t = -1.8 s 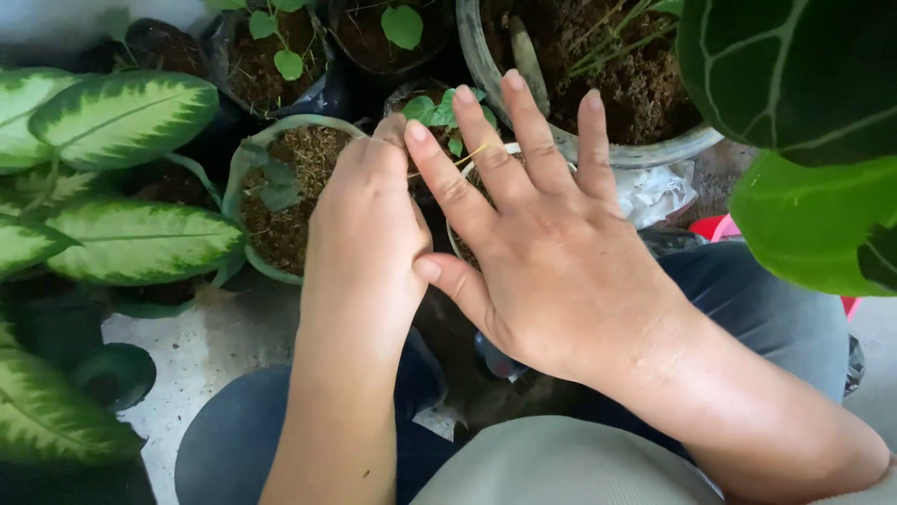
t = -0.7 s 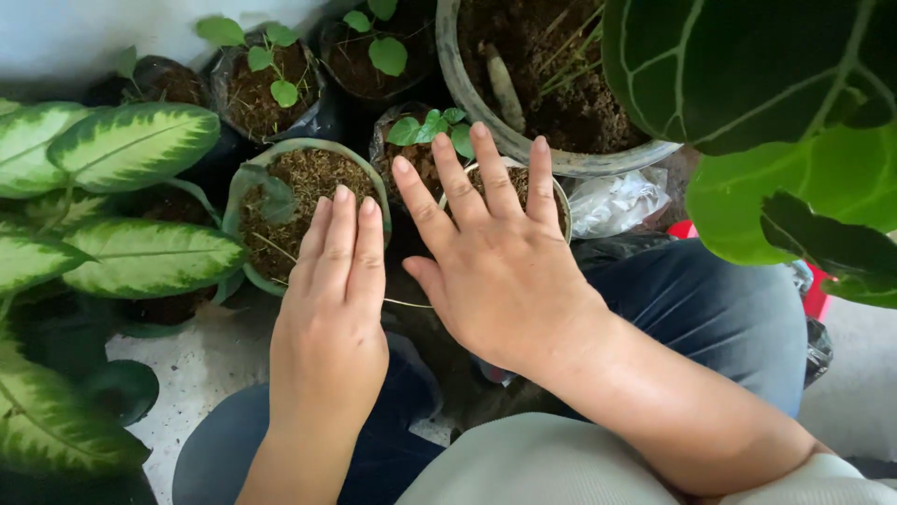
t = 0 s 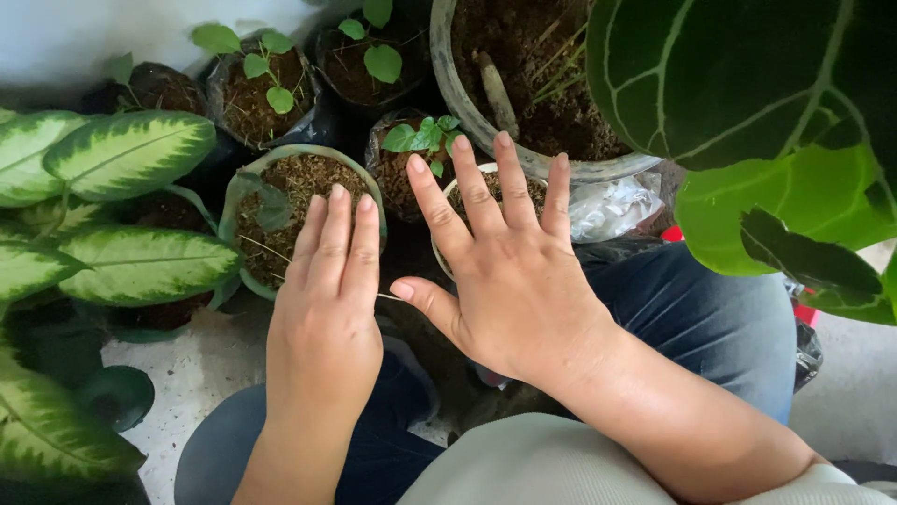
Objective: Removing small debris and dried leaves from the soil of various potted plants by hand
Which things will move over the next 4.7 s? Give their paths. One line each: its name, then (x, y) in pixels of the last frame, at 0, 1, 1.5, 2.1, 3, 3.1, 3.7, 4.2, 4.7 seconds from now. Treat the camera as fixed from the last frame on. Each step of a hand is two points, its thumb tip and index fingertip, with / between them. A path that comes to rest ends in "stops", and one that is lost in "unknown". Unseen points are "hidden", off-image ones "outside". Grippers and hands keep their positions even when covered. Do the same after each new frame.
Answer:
bunch of dry stalks and debris: (385, 296) (401, 165) (620, 202) (765, 358) (764, 334) (784, 325) hidden hidden hidden
left hand: (360, 272)/(367, 201) (412, 158)/(413, 122) (657, 237)/(608, 144) (809, 409)/(744, 287) (715, 373)/(704, 338) (717, 370)/(713, 328) (663, 292)/(651, 265) (307, 179)/(267, 119) (190, 93)/(169, 53)
right hand: (397, 287)/(420, 161) (467, 141)/(396, 170) (684, 168)/(594, 160) (847, 328)/(752, 311) (771, 324)/(760, 285) (808, 308)/(787, 268) (706, 273)/(703, 220) (367, 212)/(338, 127) (265, 107)/(234, 56)

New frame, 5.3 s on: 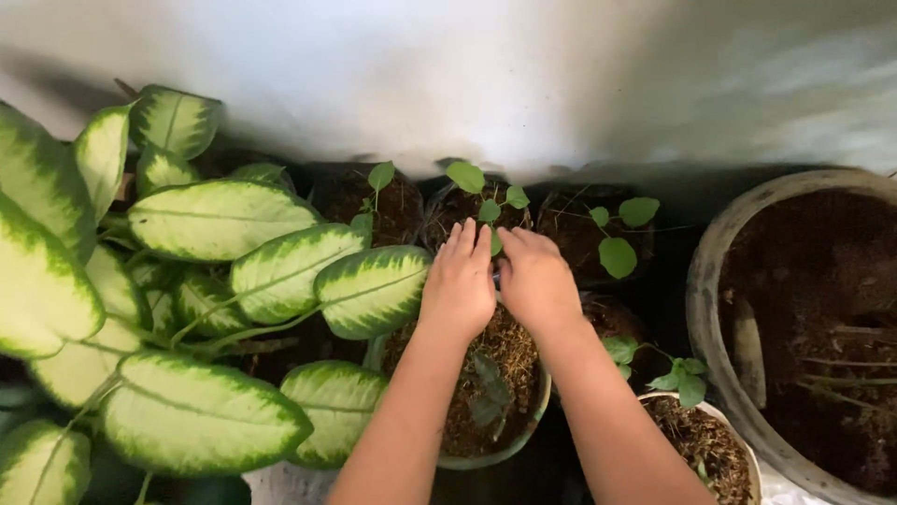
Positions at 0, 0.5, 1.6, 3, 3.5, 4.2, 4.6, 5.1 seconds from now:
left hand: (483, 267)/(481, 226) (483, 229)/(480, 188) (457, 291)/(447, 253) (446, 273)/(435, 268) (435, 248)/(456, 244) (437, 250)/(464, 237) stops
right hand: (504, 265)/(501, 231) (493, 241)/(496, 202) (512, 262)/(510, 245) (475, 256)/(481, 254) (449, 269)/(447, 257) (503, 263)/(498, 230) (504, 263)/(499, 251) (505, 234)/(510, 232)

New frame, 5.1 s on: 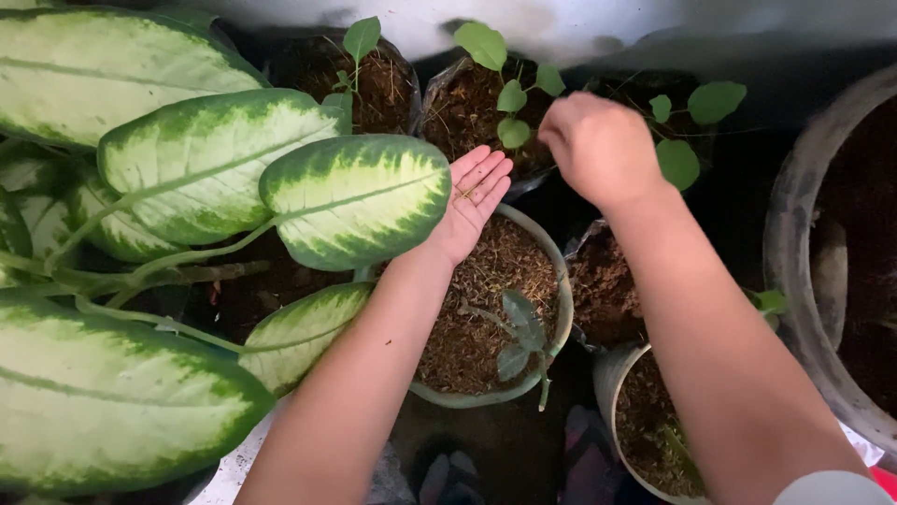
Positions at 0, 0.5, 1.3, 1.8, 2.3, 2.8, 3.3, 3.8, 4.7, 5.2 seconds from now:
right hand: (545, 137)/(552, 134) (541, 154)/(546, 149) (528, 178)/(541, 157) (522, 135)/(513, 131) (525, 141)/(521, 132) (524, 142)/(511, 130) (540, 183)/(562, 161) (543, 178)/(549, 168) (546, 171)/(542, 172) (544, 168)/(548, 169)

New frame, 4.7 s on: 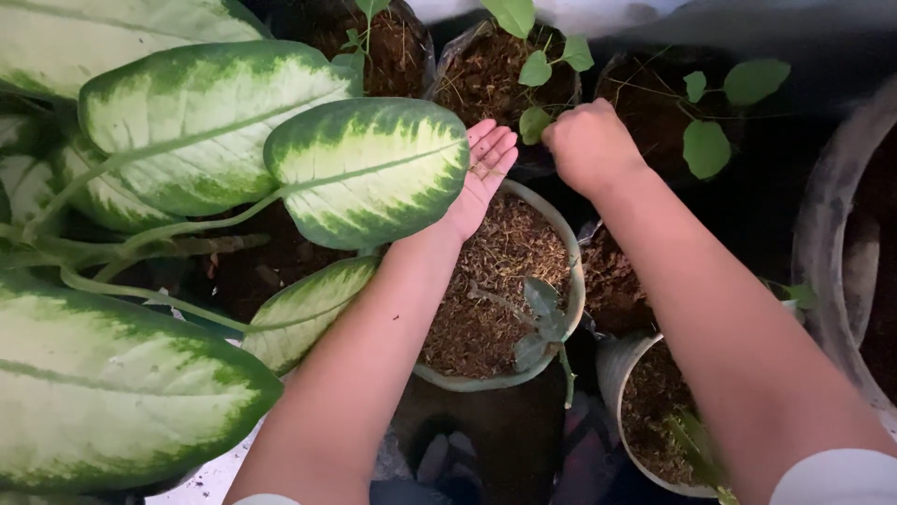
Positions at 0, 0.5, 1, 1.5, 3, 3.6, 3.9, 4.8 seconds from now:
left hand: (455, 134)/(489, 122) (454, 134)/(488, 123) (455, 132)/(491, 121) (457, 130)/(494, 120) (470, 117)/(503, 106) (473, 127)/(506, 115) (467, 125)/(504, 114) (460, 122)/(504, 112)
right hand: (564, 150)/(560, 151) (562, 147)/(566, 148) (572, 126)/(575, 123) (591, 124)/(591, 120) (524, 192)/(525, 176) (572, 126)/(562, 96) (562, 133)/(567, 125) (592, 110)/(593, 102)

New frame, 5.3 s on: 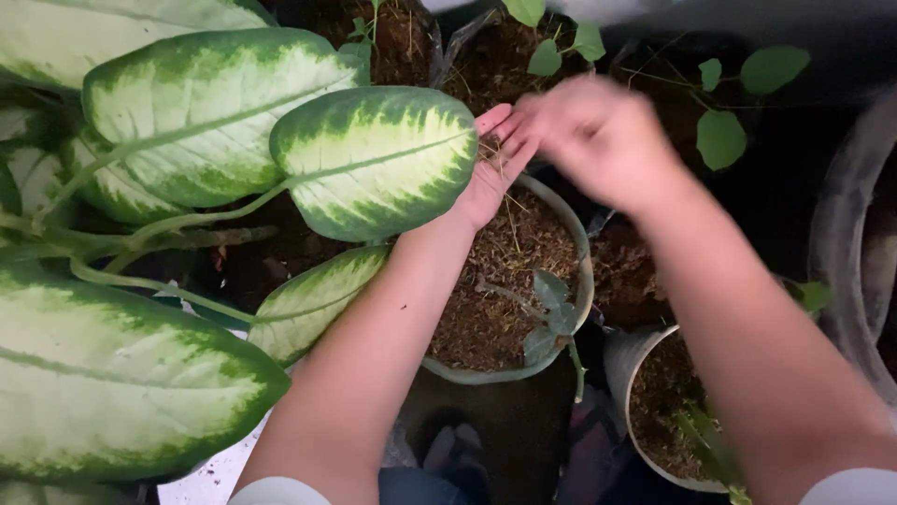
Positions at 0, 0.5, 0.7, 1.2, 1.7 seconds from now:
dark brown dried leaf: hidden hidden (578, 110) (549, 107) (491, 146)
left hand: (462, 114)/(507, 106) (491, 133)/(494, 102) (488, 116)/(496, 99) (468, 108)/(507, 94) (455, 118)/(484, 116)
right hand: (541, 127)/(538, 116) (578, 122)/(578, 108) (596, 112)/(591, 95) (582, 108)/(574, 91) (497, 175)/(508, 158)

